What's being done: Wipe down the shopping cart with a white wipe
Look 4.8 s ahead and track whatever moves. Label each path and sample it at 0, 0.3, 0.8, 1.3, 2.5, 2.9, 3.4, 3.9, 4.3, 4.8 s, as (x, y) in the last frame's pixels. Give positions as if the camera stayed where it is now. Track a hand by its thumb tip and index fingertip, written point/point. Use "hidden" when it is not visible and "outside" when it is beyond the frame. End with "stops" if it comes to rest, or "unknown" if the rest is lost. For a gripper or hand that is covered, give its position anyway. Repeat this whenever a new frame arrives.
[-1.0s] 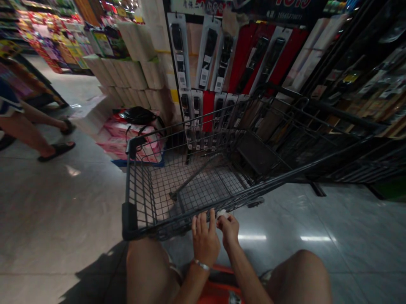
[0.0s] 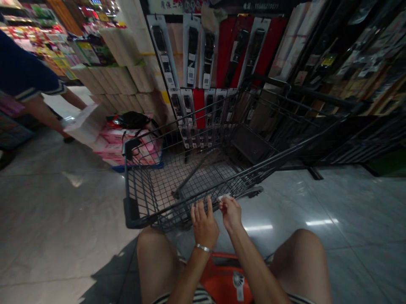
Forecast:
crumpled white wipe: (223, 198) (227, 196) (221, 199) (216, 204) (222, 199) (218, 200) (210, 205) (211, 212) (210, 209) (212, 203)
left hand: (209, 217)/(209, 198) (209, 222)/(209, 200) (198, 222)/(196, 203) (199, 219)/(197, 202) (199, 220)/(198, 201) (196, 222)/(197, 203) (195, 225)/(196, 204) (196, 226)/(197, 205) (196, 225)/(198, 205) (197, 228)/(199, 210)
right hand: (222, 199)/(226, 198) (225, 197)/(229, 197) (218, 202)/(220, 201) (214, 207)/(215, 207) (221, 197)/(222, 196) (217, 202)/(218, 200) (208, 208)/(208, 207) (209, 213)/(212, 215) (209, 206)/(211, 206) (210, 201)/(214, 203)

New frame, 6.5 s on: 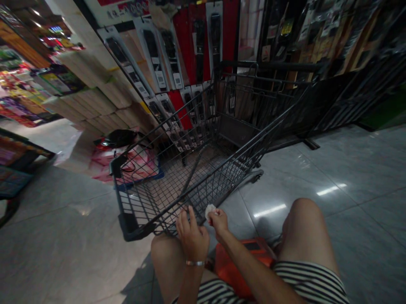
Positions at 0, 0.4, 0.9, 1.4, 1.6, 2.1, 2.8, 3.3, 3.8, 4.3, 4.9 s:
crumpled white wipe: (210, 210) (205, 202) (200, 201) (211, 204) (210, 204) (213, 207) (208, 200) (215, 201) (220, 197) (217, 191) (218, 192)
left hand: (197, 225)/(190, 205) (197, 229)/(193, 210) (201, 228)/(198, 213) (199, 227)/(193, 210) (199, 223)/(191, 207) (201, 223)/(191, 206) (202, 223)/(191, 206) (203, 221)/(192, 206) (210, 225)/(207, 207) (209, 207)/(206, 190) (205, 199)/(204, 190)
right hand: (209, 213)/(213, 212) (203, 205)/(205, 202) (201, 202)/(204, 199) (211, 203)/(213, 206) (208, 202)/(211, 204) (211, 204)/(215, 206) (209, 203)/(211, 201) (213, 198)/(216, 202) (218, 194)/(222, 197) (216, 191)/(218, 193) (220, 190)/(222, 192)

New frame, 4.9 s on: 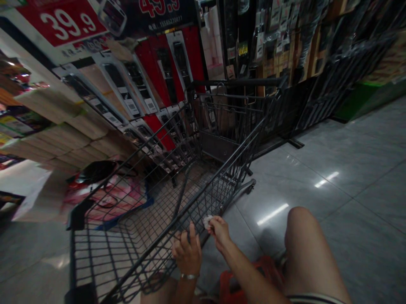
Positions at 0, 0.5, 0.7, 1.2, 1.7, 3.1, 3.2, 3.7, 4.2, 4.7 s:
crumpled white wipe: (207, 221) (214, 216) (213, 214) (215, 215) (219, 221) (218, 213) (219, 214) (223, 210) (223, 203) (227, 201)
right hand: (209, 220)/(212, 221) (211, 215)/(215, 216) (211, 214)/(215, 214) (214, 216)/(217, 215) (216, 220)/(221, 221) (217, 212)/(220, 213) (218, 213)/(221, 214) (222, 210)/(225, 210) (223, 203)/(226, 202) (224, 200)/(227, 201)

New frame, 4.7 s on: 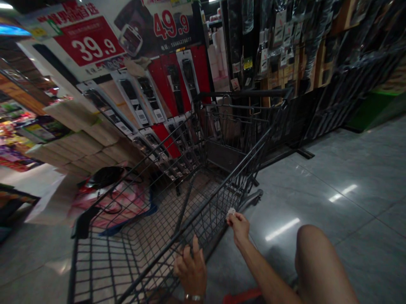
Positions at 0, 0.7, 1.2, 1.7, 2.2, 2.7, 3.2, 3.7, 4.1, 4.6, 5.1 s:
crumpled white wipe: (231, 214) (232, 217) (234, 211) (236, 203) (235, 207) (234, 210) (239, 209) (240, 200) (240, 196) (239, 206) (242, 202)
left hand: (196, 249)/(195, 238) (198, 246)/(193, 239) (197, 247)/(193, 237) (196, 247)/(193, 237) (198, 246)/(193, 237) (198, 246)/(193, 239) (200, 244)/(192, 240) stops
right hand: (228, 213)/(232, 214) (231, 214)/(234, 218) (231, 209)/(235, 211) (234, 202)/(238, 204) unknown

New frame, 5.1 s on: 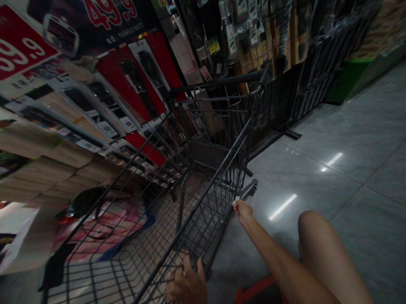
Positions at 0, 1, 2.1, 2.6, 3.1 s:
crumpled white wipe: (236, 201) (238, 194) (239, 189) (240, 183) hidden
left hand: (196, 256)/(185, 257) (190, 262)/(180, 260) (190, 259)/(177, 261) (190, 260)/(179, 259) (185, 264)/(177, 263)
right hand: (234, 199)/(237, 200) (235, 192)/(239, 194) (236, 186)/(239, 188) (237, 180)/(239, 182) unknown

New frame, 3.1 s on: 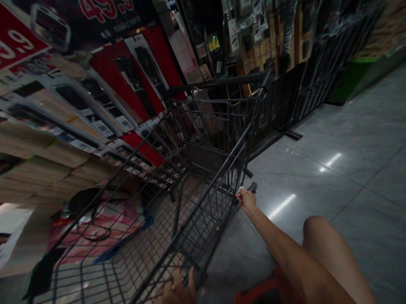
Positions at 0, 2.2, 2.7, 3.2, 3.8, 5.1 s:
crumpled white wipe: hidden (238, 198) (237, 199) (235, 201) (241, 178) (234, 205)

